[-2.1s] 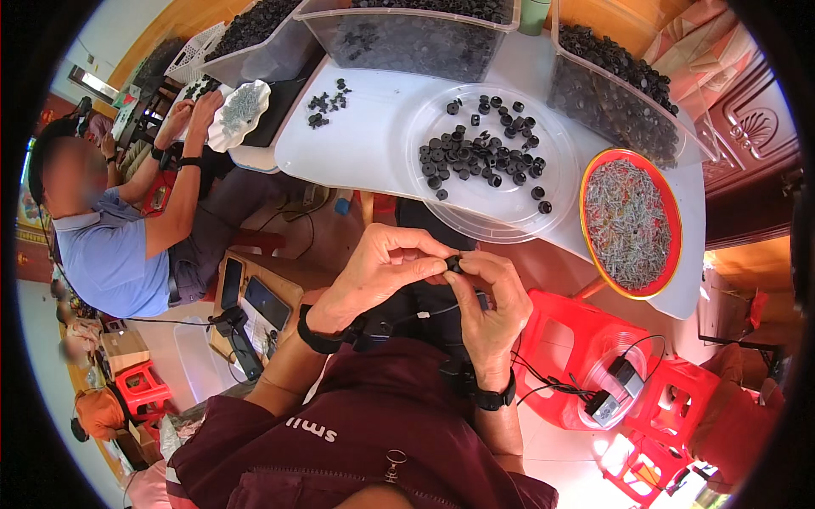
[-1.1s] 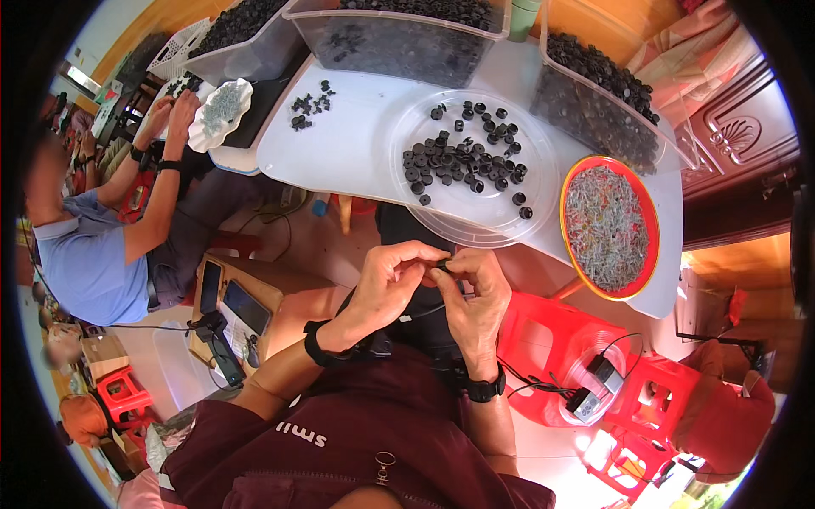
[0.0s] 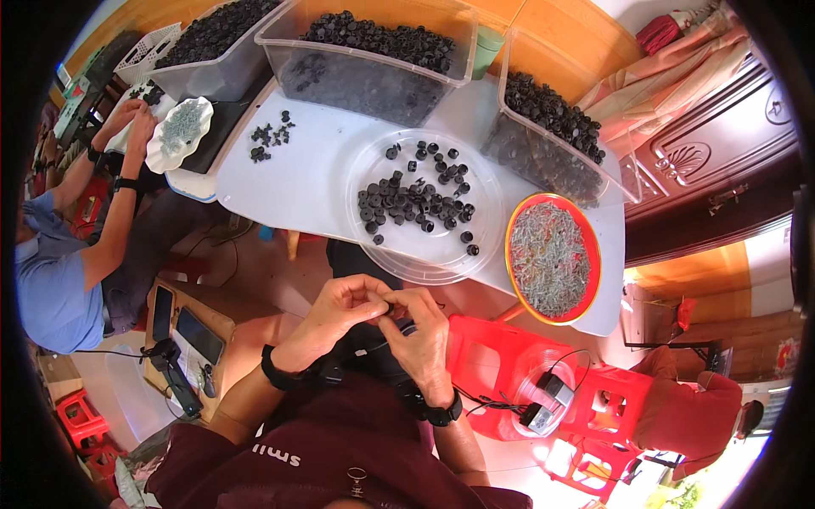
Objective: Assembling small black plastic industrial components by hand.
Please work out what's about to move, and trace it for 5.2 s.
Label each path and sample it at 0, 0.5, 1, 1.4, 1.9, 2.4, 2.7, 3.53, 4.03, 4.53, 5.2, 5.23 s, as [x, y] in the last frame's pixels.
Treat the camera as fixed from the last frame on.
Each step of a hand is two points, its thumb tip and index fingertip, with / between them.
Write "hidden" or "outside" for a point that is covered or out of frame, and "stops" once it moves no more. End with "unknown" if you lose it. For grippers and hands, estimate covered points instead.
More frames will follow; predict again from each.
small black plastic insert: hidden hidden hidden hidden [466, 189] [392, 315] [392, 323] [390, 326] [390, 323] [393, 323] [386, 309] [384, 310]
left hand: [384, 304]/[389, 296] [378, 298]/[382, 280] [378, 322]/[389, 310] [372, 321]/[382, 315] [372, 318]/[384, 316] [383, 313]/[392, 307] [382, 319]/[390, 313] [379, 322]/[390, 315] [380, 319]/[390, 315] [384, 319]/[395, 314] [373, 311]/[383, 297] [372, 311]/[382, 297]
right hand: [383, 314]/[388, 296] [371, 310]/[380, 293] [579, 149]/[586, 132] [471, 198]/[472, 193] [464, 201]/[466, 186] [395, 320]/[392, 301] [442, 311]/[451, 294] [553, 270]/[556, 266] [562, 264]/[561, 263] [573, 258]/[571, 259] [423, 314]/[427, 308] [414, 316]/[418, 310]

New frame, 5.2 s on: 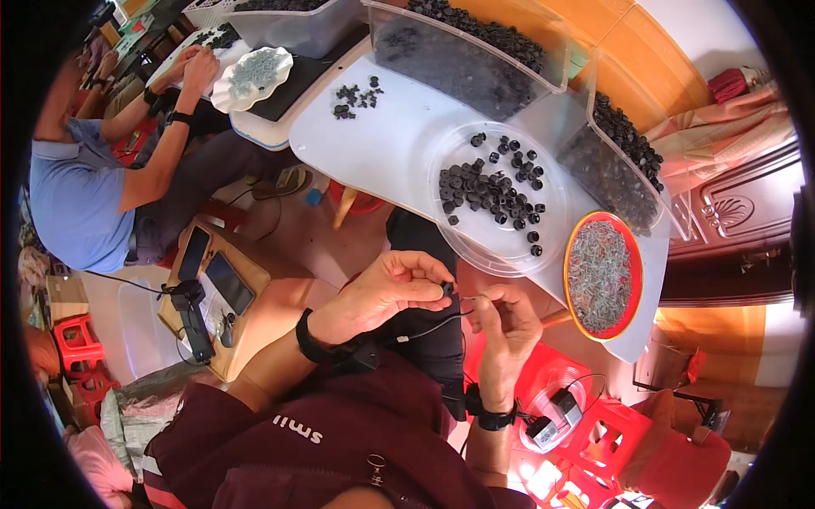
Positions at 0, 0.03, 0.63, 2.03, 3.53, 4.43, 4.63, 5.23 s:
small black plastic insert: [447, 289] [445, 289] [449, 291] [496, 290] [453, 293] stops
left hand: [435, 288]/[446, 277] [434, 288]/[446, 276] [438, 293]/[445, 280] [476, 280]/[483, 274] [434, 279]/[450, 266] [437, 295]/[453, 281] stops
right hand: [482, 300]/[487, 295] [472, 301]/[478, 295] [462, 296]/[469, 296] [491, 296]/[504, 292] [445, 304]/[459, 290] [448, 306]/[465, 301] stops

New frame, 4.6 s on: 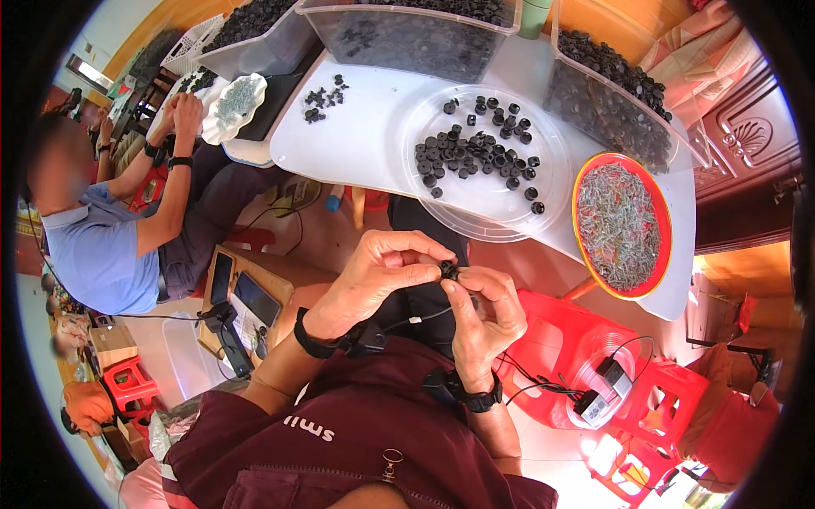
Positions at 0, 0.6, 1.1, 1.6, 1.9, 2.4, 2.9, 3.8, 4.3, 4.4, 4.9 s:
small black plastic insert: [452, 274] [449, 273] [449, 276] [446, 275] [441, 274] [437, 272] [433, 264] [511, 231] hidden hidden hidden
round black plastic cap: [448, 267] [444, 268] [445, 269] [443, 271] [440, 273] [435, 272] [433, 264] [511, 231] hidden hidden hidden
left hand: [433, 275]/[446, 258] [430, 277]/[443, 257] [431, 279]/[443, 255] [427, 279]/[442, 261] [429, 280]/[444, 264] [428, 276]/[437, 265] [425, 262]/[438, 259] [432, 255]/[447, 236] [413, 263]/[429, 261] stops
right hand: [446, 284]/[460, 279] [446, 284]/[458, 277] [446, 288]/[459, 281] [447, 285]/[458, 277] [443, 284]/[453, 274] [432, 283]/[445, 273] [431, 271]/[444, 266] [499, 241]/[511, 220] [541, 156]/[542, 139] [501, 177]/[502, 163] [477, 180]/[475, 176]

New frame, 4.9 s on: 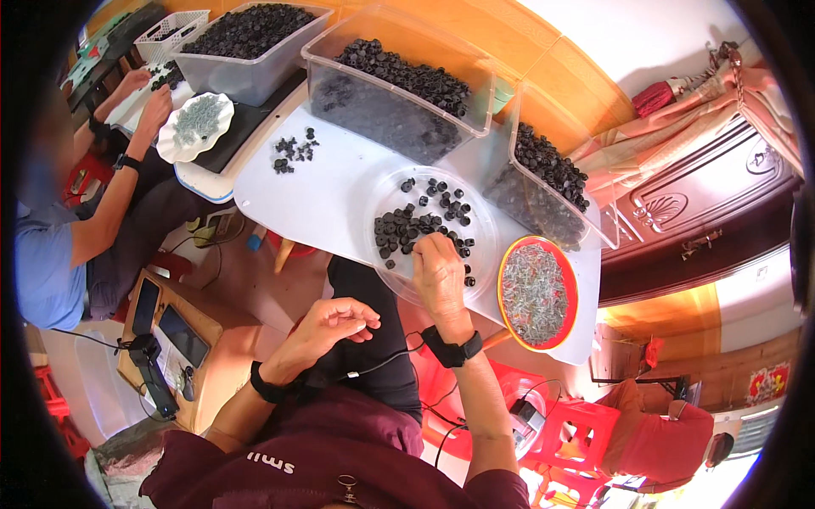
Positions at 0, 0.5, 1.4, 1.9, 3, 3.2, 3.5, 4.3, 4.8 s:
small black plastic insert: hidden [390, 308] [380, 328] [379, 327] [392, 332] [390, 333] [390, 335] [390, 328] [417, 317]
thin metal pin: hidden hidden hidden hidden [415, 333] [400, 329] [397, 335] hidden hidden
left hand: [366, 321]/[376, 319] [370, 311]/[382, 308] [371, 329]/[376, 320] [370, 329]/[376, 319] [383, 335]/[390, 323] [381, 338]/[387, 325] [382, 340]/[387, 326] [383, 326]/[386, 322] [388, 289]/[390, 280]
right hand: [421, 252]/[420, 249] [393, 312]/[399, 295] [519, 305]/[524, 296] [532, 304]/[536, 297] [430, 334]/[436, 325] [408, 337]/[414, 328] [406, 337]/[410, 333] [396, 334]/[402, 327] [412, 326]/[422, 315]

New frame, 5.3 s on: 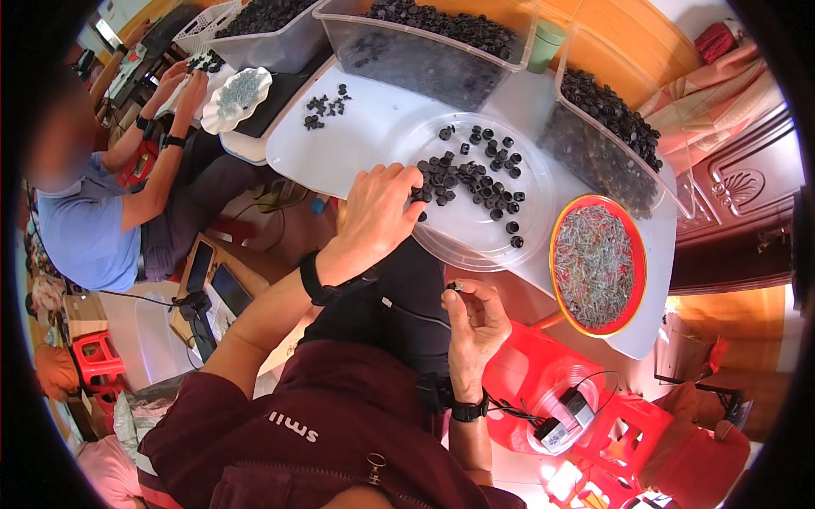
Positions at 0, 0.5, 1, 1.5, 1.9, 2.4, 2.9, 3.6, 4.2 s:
small black plastic insert: [452, 286] [447, 288] [426, 286] [402, 289] stops
round black plastic cap: [416, 193] [423, 194] [407, 260] [393, 274] [401, 281] stops
left hand: [419, 203]/[417, 188] [436, 202]/[433, 195] [395, 256]/[412, 245] [382, 272]/[397, 257] [389, 278]/[401, 262] [391, 285]/[406, 272] stops
right hand: [446, 294]/[458, 285] [443, 295]/[452, 288] [420, 294]/[432, 281] [393, 300]/[409, 287] [396, 298]/[413, 287] [394, 297]/[413, 288] [396, 296]/[413, 289] stops

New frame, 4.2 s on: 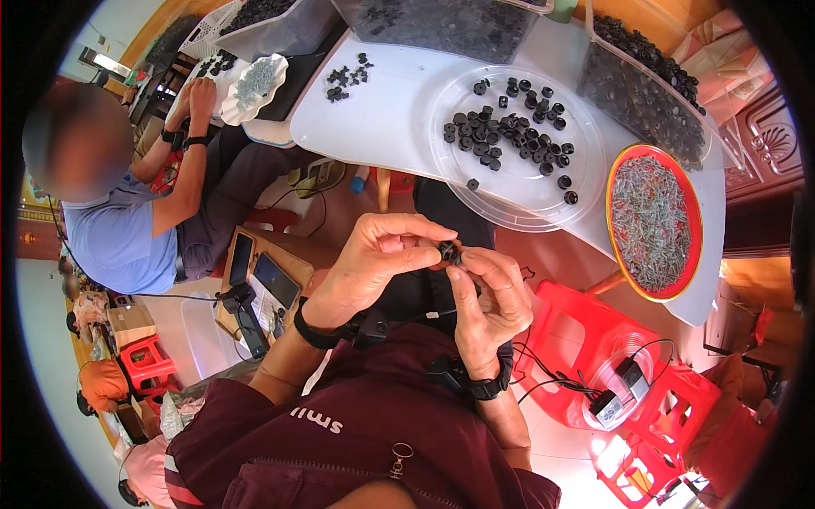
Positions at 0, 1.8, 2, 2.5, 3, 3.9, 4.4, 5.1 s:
small black plastic insert: [453, 256] [452, 254] [457, 250] [459, 249] [462, 248] [456, 268] [474, 258] [469, 262]
round black plastic cap: [448, 251] [452, 254] [456, 250] [458, 249] [462, 248] [456, 268] [474, 258] [469, 262]
left hand: [434, 253]/[452, 233] [441, 253]/[452, 244] [445, 251]/[458, 241] [440, 248]/[460, 238] [446, 248]/[465, 238] [431, 276]/[458, 251] [447, 270]/[474, 243] [456, 260]/[464, 252]
right hand: [450, 269]/[463, 257] [446, 265]/[462, 257] [450, 263]/[466, 255] [448, 259]/[470, 248] [456, 254]/[471, 247] [440, 279]/[481, 265] [458, 263]/[486, 259] [458, 273]/[480, 258]

